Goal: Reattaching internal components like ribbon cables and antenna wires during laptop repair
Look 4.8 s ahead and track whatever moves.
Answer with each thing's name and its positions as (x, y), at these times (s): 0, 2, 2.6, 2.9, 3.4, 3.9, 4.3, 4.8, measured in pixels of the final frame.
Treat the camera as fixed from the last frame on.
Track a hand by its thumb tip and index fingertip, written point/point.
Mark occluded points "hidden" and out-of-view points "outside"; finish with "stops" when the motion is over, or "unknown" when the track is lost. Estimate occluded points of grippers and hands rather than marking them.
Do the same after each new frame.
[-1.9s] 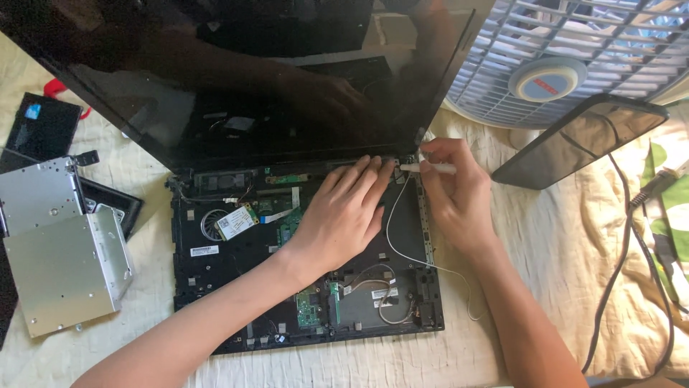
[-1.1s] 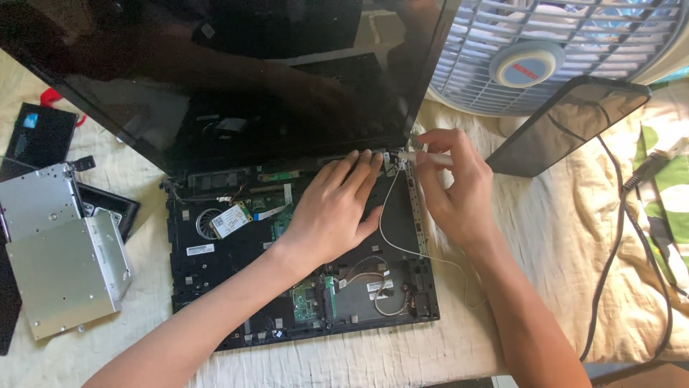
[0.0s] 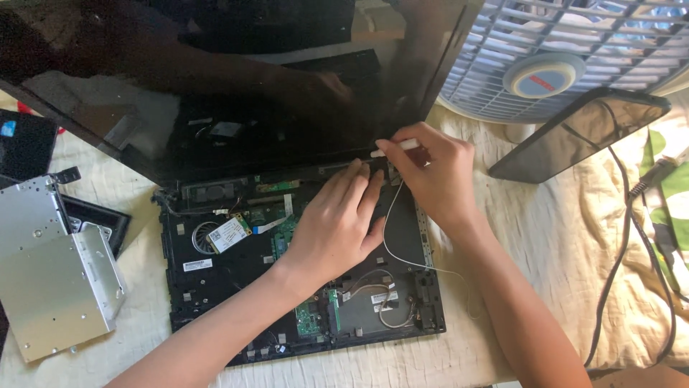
black partly disassembled laptop: (289, 172) (289, 172) (289, 172) (289, 172) (289, 172) (295, 222) (290, 255) (295, 378)
small white screwdriver: (396, 148) hidden hidden (465, 159) (444, 185) (424, 199) (424, 238) (427, 216)
left hand: (382, 214)/(382, 172) (366, 200)/(375, 187) (367, 201)/(368, 186) (357, 196)/(370, 158) (217, 166)/(233, 158) (116, 153)/(133, 167) (99, 231)/(109, 229) outside
right hand: (384, 144)/(396, 143) (437, 152)/(445, 165) (391, 154)/(402, 139) (485, 149)/(486, 143) (478, 151)/(450, 139) (448, 170)/(425, 183) (443, 218)/(426, 225) (448, 324)/(431, 306)

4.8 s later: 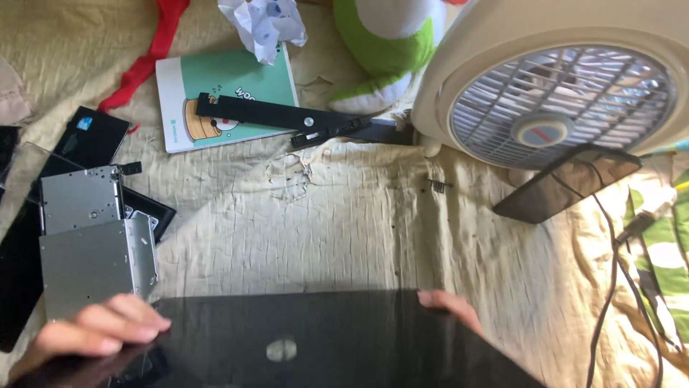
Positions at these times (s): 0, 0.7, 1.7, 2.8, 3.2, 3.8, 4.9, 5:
black partly disassembled laptop: (296, 345) (298, 350) (294, 336) (301, 187) stops
small white screwdriver: (425, 211) (429, 191) (492, 250) (509, 80) (495, 55) (542, 125) (427, 191) (425, 193)
left hand: (86, 369)/(112, 354) (100, 369)/(107, 367) (77, 342)/(104, 318) (128, 97)/(153, 132) (130, 97)/(149, 141) (170, 122)/(110, 73) (368, 227)/(379, 199) (369, 226)/(379, 198)
right hand: (437, 308)/(423, 292) (444, 186)/(446, 177) (554, 258)/(516, 237) (530, 55)/(492, 66) (522, 41)/(504, 52) (587, 112)/(569, 121) (438, 186)/(435, 186) (437, 189)/(435, 187)

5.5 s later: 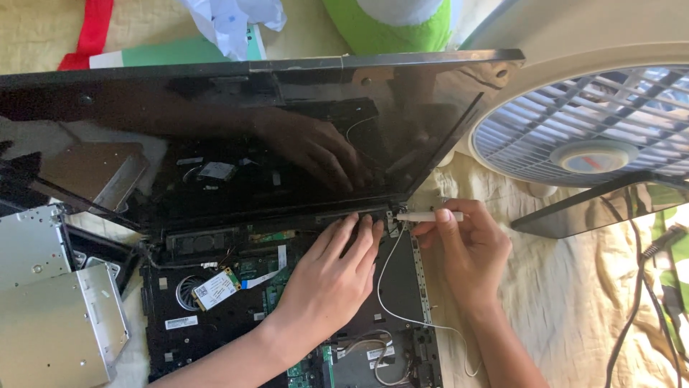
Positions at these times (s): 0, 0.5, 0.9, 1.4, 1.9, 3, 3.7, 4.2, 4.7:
small white screwdriver: (426, 217) (425, 217) (427, 221) (422, 226) (423, 229) (439, 236) (438, 242) stops
black antenna strip with thin wire: (350, 219) (343, 219) (344, 218) (344, 219) (353, 218) (363, 223) stops
left hand: (369, 264)/(376, 223) (367, 262)/(376, 222) (367, 262)/(375, 224) (368, 262)/(372, 226) (362, 258)/(373, 226) (346, 253)/(338, 225) (316, 241)/(321, 205) (297, 233)/(299, 230) (300, 230)/(297, 228)
right hand: (439, 213)/(439, 210) (438, 214)/(438, 211) (437, 225)/(435, 217) (434, 230)/(429, 219) (436, 233)/(430, 222) (453, 242)/(447, 232) stops

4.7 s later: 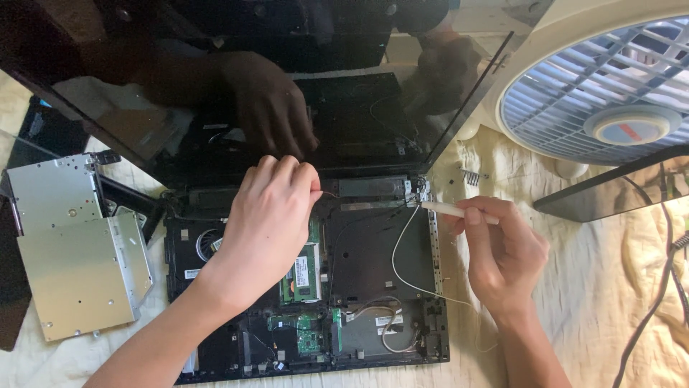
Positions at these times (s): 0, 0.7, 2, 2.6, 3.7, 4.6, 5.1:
black antenna strip with thin wire: (371, 191) (373, 204) (373, 230) (366, 225) (285, 334) stops
left hand: (312, 193)/(309, 191) (324, 224)/(321, 231) (335, 243)/(337, 239) (323, 247)/(331, 226) (316, 256)/(318, 235) (293, 328)/(300, 306) (203, 249)/(224, 228)

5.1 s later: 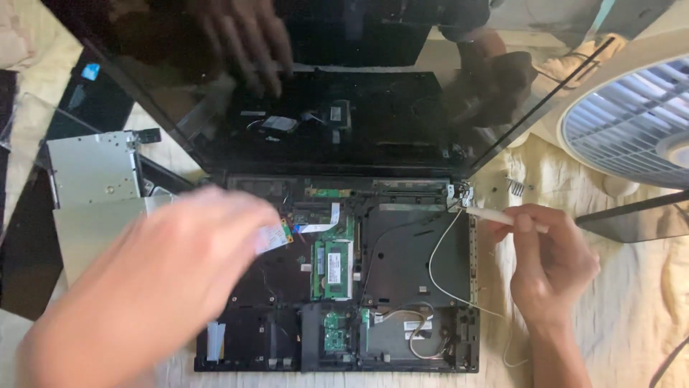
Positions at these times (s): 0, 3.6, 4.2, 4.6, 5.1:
small white screwdriver: (504, 219) (518, 219) (512, 221) stops
right hand: (519, 220)/(513, 213) (537, 219)/(528, 214) (534, 221)/(525, 215) stops

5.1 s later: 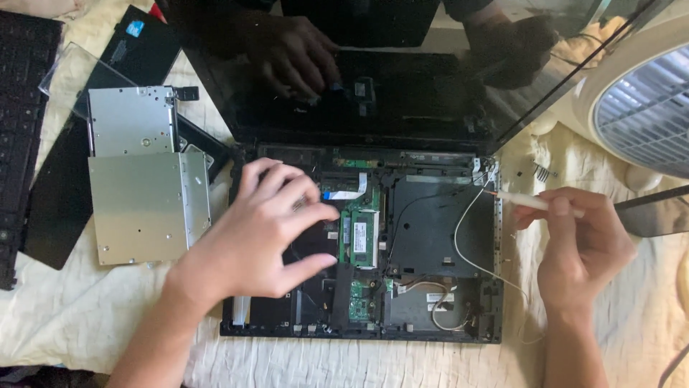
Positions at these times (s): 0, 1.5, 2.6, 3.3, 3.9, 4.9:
small white screwdriver: (534, 203) (552, 194) (544, 202) (544, 203) (540, 201) (508, 169)
black antenna strip with thin wire: (342, 296) (428, 167) (450, 163) (449, 162) (445, 163) (441, 159)
left hand: (329, 257)/(333, 221) (398, 166)/(387, 150) (418, 164)/(435, 159) (418, 169)/(439, 159) (454, 213)/(444, 162) (447, 210)/(441, 169)
right hand: (556, 202)/(549, 199) (586, 192)/(576, 189) (579, 199)/(570, 197) (576, 201)/(564, 196) (570, 198)/(560, 193) (511, 162)/(517, 166)

